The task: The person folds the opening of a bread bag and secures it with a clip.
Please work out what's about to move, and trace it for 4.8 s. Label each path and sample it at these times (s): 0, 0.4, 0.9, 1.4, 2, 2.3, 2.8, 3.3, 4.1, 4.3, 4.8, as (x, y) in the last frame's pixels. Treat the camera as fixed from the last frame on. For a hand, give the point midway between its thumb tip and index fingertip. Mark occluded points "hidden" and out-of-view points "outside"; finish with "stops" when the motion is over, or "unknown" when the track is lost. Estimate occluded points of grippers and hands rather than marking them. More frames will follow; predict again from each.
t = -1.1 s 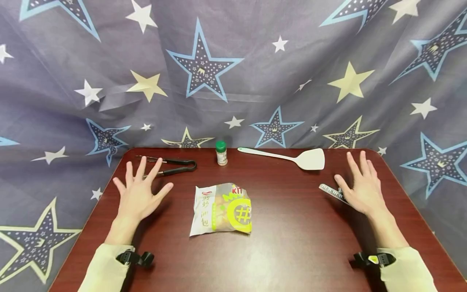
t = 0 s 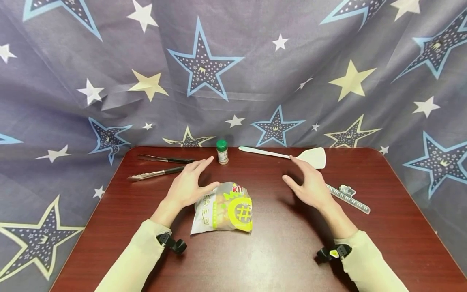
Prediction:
left hand: (212, 170) (222, 174) (228, 177) (232, 181) (231, 184) (229, 184) (225, 184) (221, 187) stops
right hand: (282, 166) (265, 173) (250, 179) (242, 186) (236, 198) (237, 201) (239, 198) (239, 198) (236, 198) (237, 198) (240, 195)

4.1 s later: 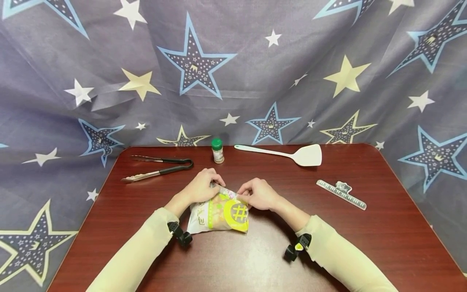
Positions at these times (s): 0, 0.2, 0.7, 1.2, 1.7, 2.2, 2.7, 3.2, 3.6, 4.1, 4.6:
piano-key patterned clip: (341, 194) (341, 194) (341, 194) (341, 194) (341, 194) (341, 194) (341, 194) (341, 195) (341, 195) (328, 180) (308, 180)
right hand: (232, 197) (233, 197) (236, 194) (282, 160) (328, 154) (338, 166) (335, 179) (333, 186) (334, 189) (326, 174) (307, 175)

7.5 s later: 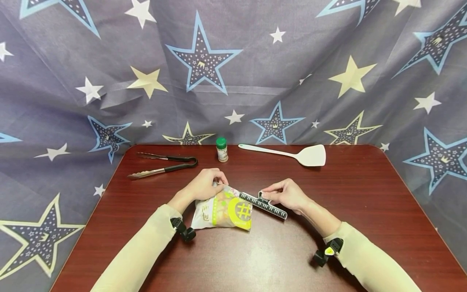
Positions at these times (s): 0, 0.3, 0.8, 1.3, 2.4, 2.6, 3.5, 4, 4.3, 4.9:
piano-key patterned clip: (263, 204) (262, 204) (262, 204) (263, 204) (262, 204) (259, 203) (254, 200) (250, 198) (249, 197) (245, 196)
left hand: (221, 185) (221, 185) (219, 182) (204, 187) (210, 207) stops
right hand: (257, 195) (256, 195) (256, 195) (257, 194) (258, 196) (255, 195) (251, 193) (246, 190) (245, 189) (241, 187)

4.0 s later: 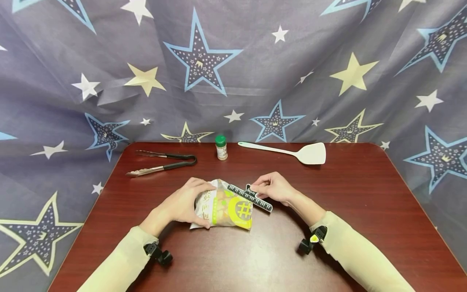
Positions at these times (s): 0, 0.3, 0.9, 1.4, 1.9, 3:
piano-key patterned clip: (250, 197) (248, 196) (244, 195) (242, 190) (240, 189) (235, 186)
right hand: (246, 189) (244, 188) (240, 186) (238, 182) (235, 180) (231, 178)

